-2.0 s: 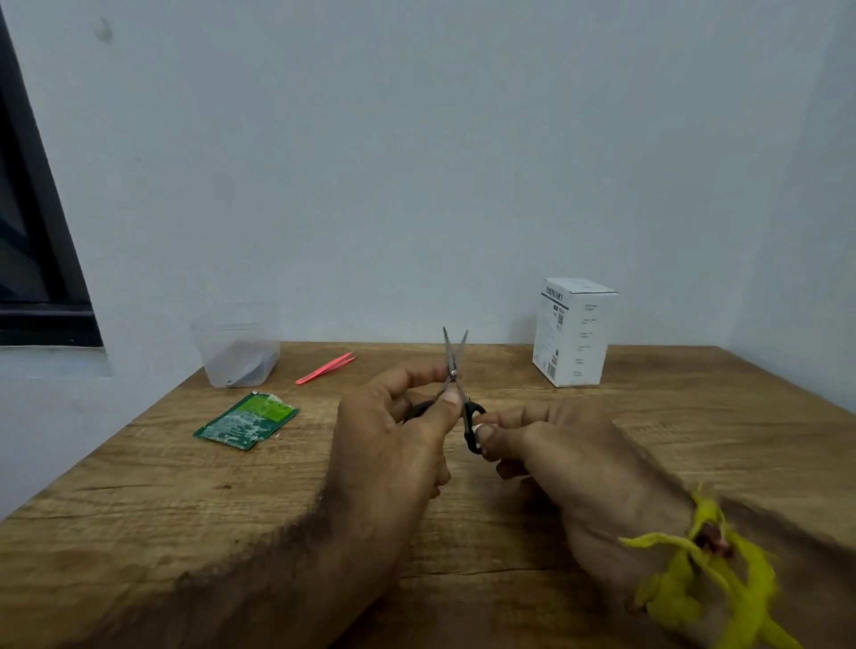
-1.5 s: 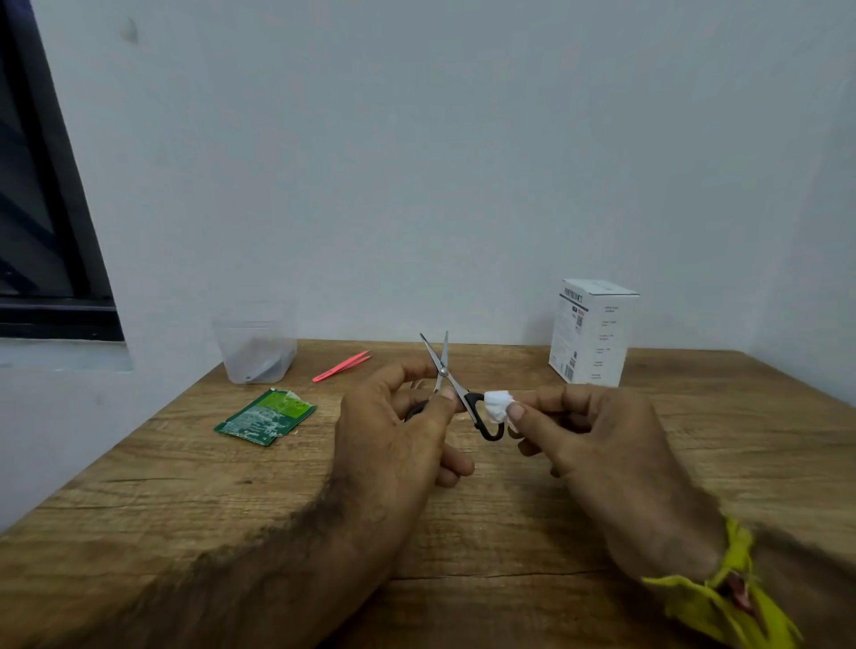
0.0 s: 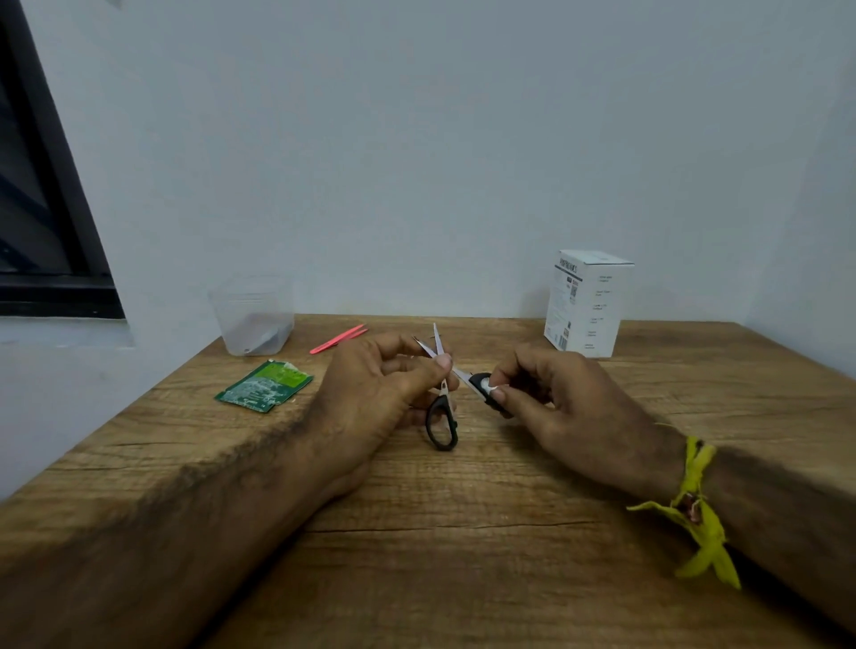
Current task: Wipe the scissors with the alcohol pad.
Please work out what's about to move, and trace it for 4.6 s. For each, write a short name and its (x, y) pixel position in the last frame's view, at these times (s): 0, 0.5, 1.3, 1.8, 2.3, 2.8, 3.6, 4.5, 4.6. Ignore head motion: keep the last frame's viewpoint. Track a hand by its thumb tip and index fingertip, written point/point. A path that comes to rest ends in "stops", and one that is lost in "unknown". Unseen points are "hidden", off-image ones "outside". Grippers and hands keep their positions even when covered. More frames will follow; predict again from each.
small black-handled scissors: (449, 380) (459, 386) (486, 412) (485, 418) (483, 415) (479, 412) (488, 409) (481, 415) (481, 412)
white alcohol pad: (490, 388) (498, 344) (477, 346) (476, 356) (478, 360) (477, 366) (472, 353) (469, 369) (469, 365)
left hand: (452, 365)/(449, 367) (453, 363)/(456, 376) (491, 399)/(491, 387) (488, 407)/(486, 395) (485, 404)/(485, 395) (482, 402)/(484, 390) (485, 401)/(485, 371) (485, 398)/(479, 355) (483, 397)/(476, 354)
right hand: (492, 393)/(489, 397) (512, 354)/(506, 347) (496, 367)/(492, 359) (497, 373)/(491, 367) (496, 376)/(490, 370) (491, 384)/(487, 376) (491, 362)/(489, 353) (489, 377)/(483, 368) (490, 376)/(482, 367)

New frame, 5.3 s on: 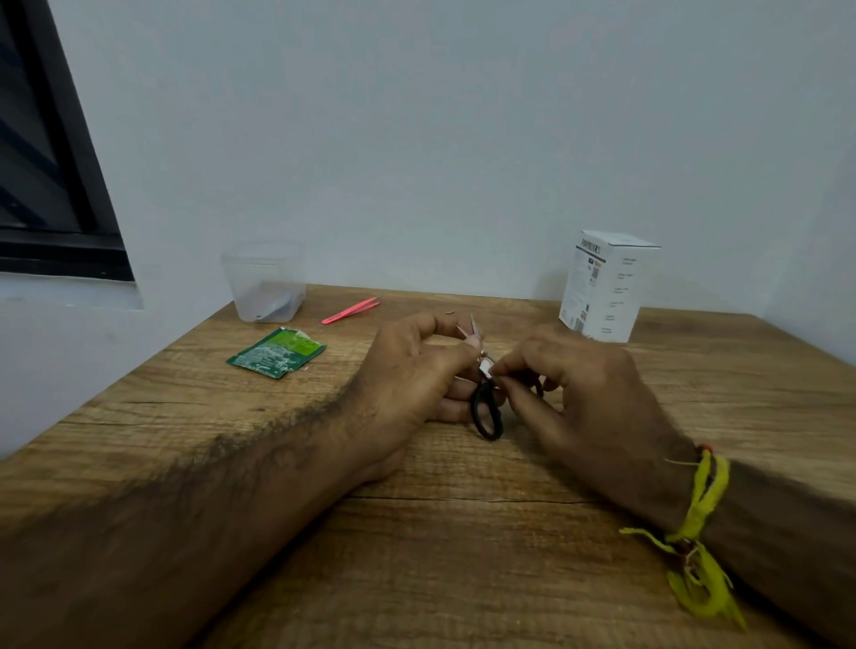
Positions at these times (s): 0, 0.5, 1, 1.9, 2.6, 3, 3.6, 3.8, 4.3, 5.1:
small black-handled scissors: (487, 376) (490, 372) (486, 378) (483, 362) (475, 368) (476, 370) (474, 366) (474, 368) (477, 370) (468, 362)
white alcohol pad: (487, 365) (487, 356) (474, 368) (480, 370) (464, 390) (462, 402) (477, 426) (477, 418) (475, 401) (480, 386)
left hand: (486, 342)/(483, 340) (476, 350)/(481, 355) (477, 352)/(478, 357) (476, 341)/(474, 344) (478, 352)/(468, 344) (476, 354)/(465, 345) (473, 352)/(464, 343) (475, 356)/(464, 344) (476, 361)/(469, 349) (461, 344)/(452, 342)
right hand: (504, 381)/(497, 377) (503, 370)/(501, 370) (494, 379)/(489, 377) (499, 388)/(496, 385) (482, 406)/(480, 407) (480, 419)/(476, 417) (492, 432)/(491, 434) (493, 424)/(492, 427) (491, 405)/(491, 405) (487, 390)/(488, 397)

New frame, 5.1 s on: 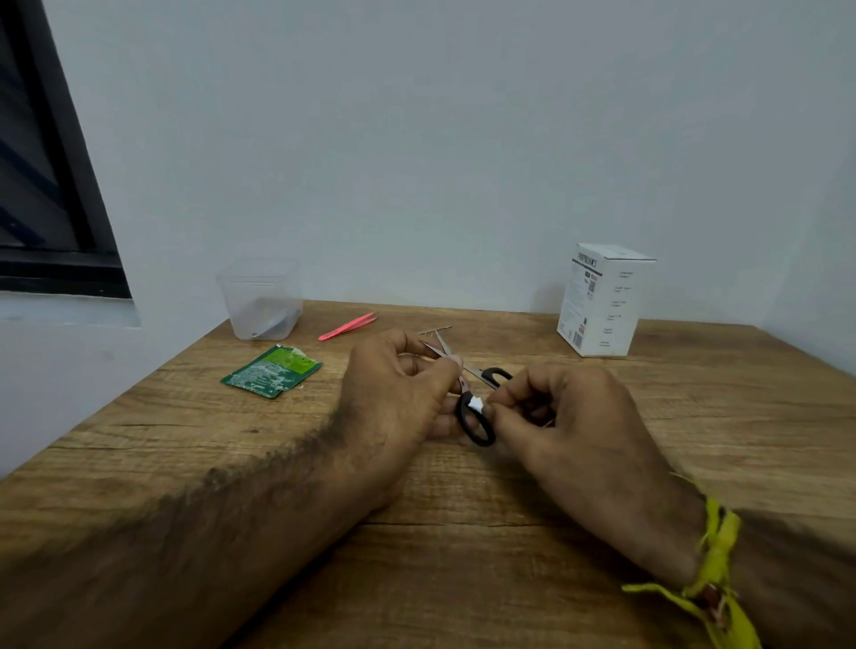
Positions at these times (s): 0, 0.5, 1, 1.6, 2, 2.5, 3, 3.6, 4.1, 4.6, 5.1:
small black-handled scissors: (464, 379) (479, 377) (472, 377) (468, 386) (471, 402) (471, 407) (466, 377) (474, 376) (476, 386) (470, 360) (458, 347)
white alcohol pad: (476, 404) (487, 404) (488, 411) (476, 437) hidden hidden hidden hidden (479, 392) (499, 367) (469, 361)
left hand: (457, 361)/(448, 359) (470, 365)/(455, 353) (460, 368)/(445, 357) (447, 370)/(442, 353) (459, 377)/(452, 357) (471, 387)/(459, 369) (453, 370)/(438, 345) (456, 368)/(445, 349) (464, 376)/(458, 364) (463, 335)/(461, 318) (468, 328)/(463, 363)
right hand: (483, 408)/(485, 416) (497, 399)/(501, 414) (489, 404)/(488, 416) (474, 432)/(471, 443) (493, 446)/(482, 450) (505, 444)/(480, 444) (486, 422)/(486, 434) (485, 421)/(486, 431) (491, 398)/(490, 401) (505, 372)/(501, 371) (487, 375)/(478, 369)

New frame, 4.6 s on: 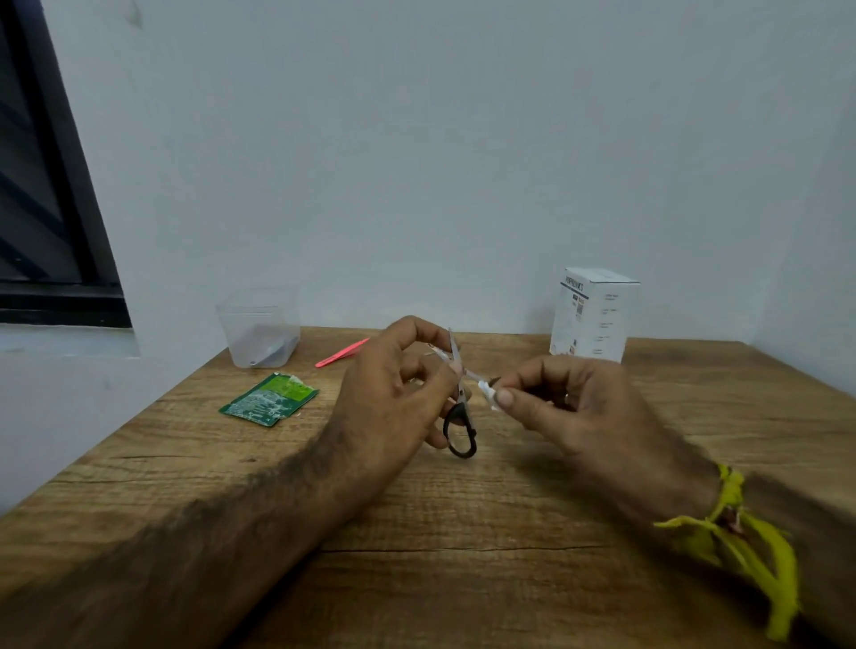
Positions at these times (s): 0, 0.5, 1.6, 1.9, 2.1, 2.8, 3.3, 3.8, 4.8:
small black-handled scissors: (461, 385) (449, 373) (502, 428) (503, 426) (503, 425) (509, 426) (509, 424) (504, 428) (482, 417)
white alcohol pad: (488, 392) (459, 387) (478, 372) (480, 377) (482, 373) (485, 367) (508, 341) (483, 382) (477, 409)
left hand: (454, 361)/(451, 344) (458, 354)/(454, 388) (511, 436)/(503, 408) (513, 437)/(499, 414) (513, 440)/(500, 416) (517, 442)/(503, 420) (520, 442)/(501, 411) (513, 437)/(498, 375) (493, 434)/(491, 389)
right hand: (494, 397)/(491, 396) (477, 400)/(468, 394) (503, 378)/(498, 375) (505, 381)/(501, 378) (503, 377)/(498, 375) (502, 373)/(497, 368) (522, 362)/(518, 360) (500, 392)/(492, 388) (493, 419)/(485, 416)

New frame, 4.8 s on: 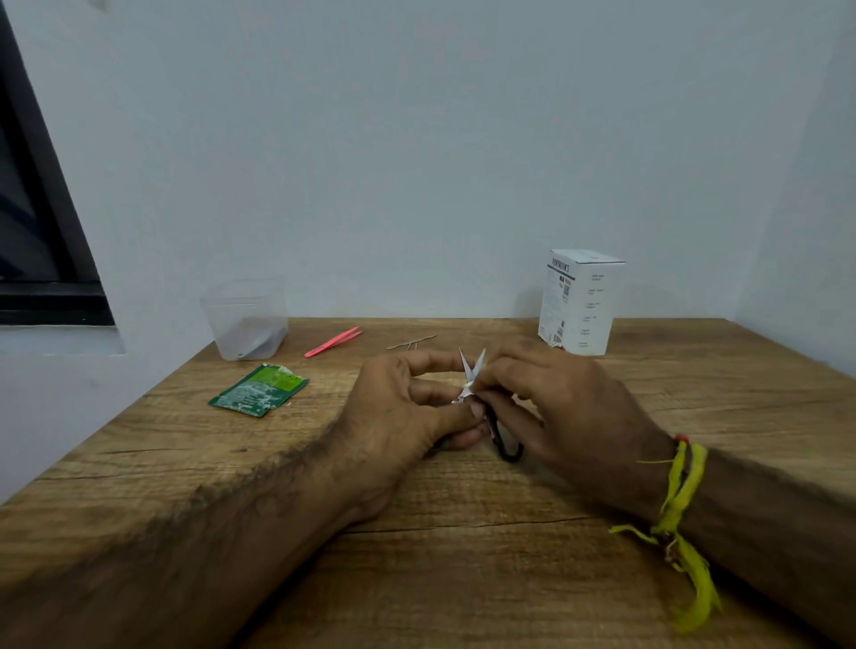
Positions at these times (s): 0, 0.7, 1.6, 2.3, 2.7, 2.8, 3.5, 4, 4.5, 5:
small black-handled scissors: (472, 399) (476, 393) (458, 385) stops
white alcohol pad: (467, 391) (474, 387) (466, 403) (464, 418) (467, 423) (469, 424) (488, 435) (489, 423) (483, 403) (485, 402)
left hand: (483, 415)/(480, 370) (469, 398)/(478, 364) (450, 396)/(450, 358) (451, 396)/(451, 360) (448, 396)/(450, 359) (448, 394)/(450, 356) (448, 396)/(452, 361) (448, 395)/(452, 360) (450, 398)/(455, 362) (454, 397)/(449, 362)
right hand: (482, 400)/(475, 398) (494, 390)/(476, 386) (483, 415)/(476, 410) (484, 425)/(479, 422) (490, 435)/(485, 432) (489, 435)/(486, 432) (503, 445)/(500, 442) (504, 431)/(497, 427) (500, 415)/(497, 412) (496, 410)/(495, 411)

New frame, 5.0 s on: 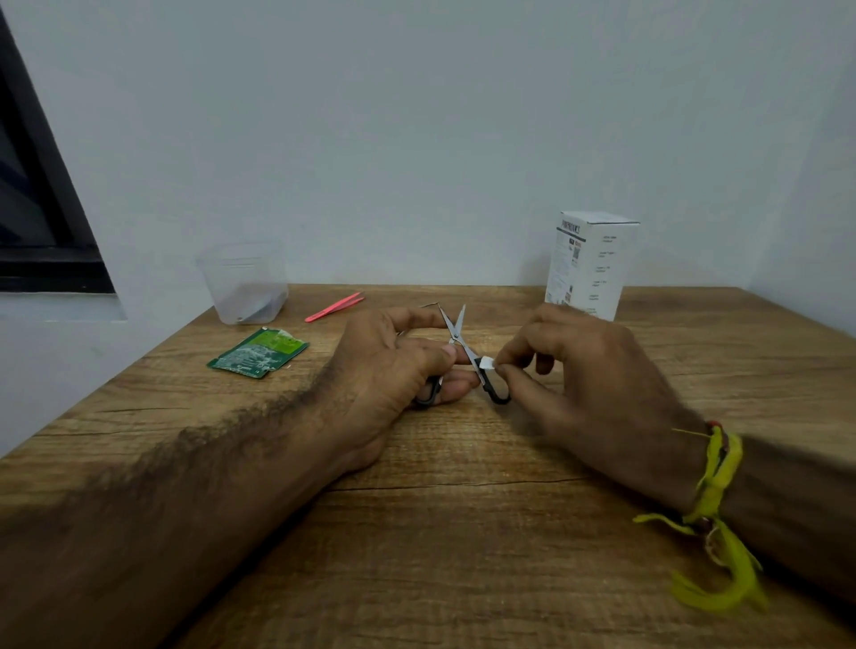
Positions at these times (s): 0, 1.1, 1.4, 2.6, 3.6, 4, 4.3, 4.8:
small black-handled scissors: (461, 348) (468, 352) (478, 349) (511, 395) (509, 390) (502, 390) (499, 391) (497, 378)
white alcohol pad: (487, 363) hidden hidden (482, 331) (499, 301) (478, 339) (479, 347) (501, 316)
left hand: (456, 359)/(451, 324) (465, 362)/(468, 326) (468, 360)/(472, 319) (500, 357)/(495, 347) (500, 353)/(499, 341) (492, 357)/(490, 338) (492, 357)/(491, 337) (485, 345)/(486, 326)
right hand: (499, 370)/(498, 372) (503, 404)/(495, 411) (506, 383)/(490, 383) (508, 341)/(502, 340) (524, 321)/(516, 317) (505, 348)/(497, 347) (505, 355)/(499, 353) (528, 331)/(518, 325)

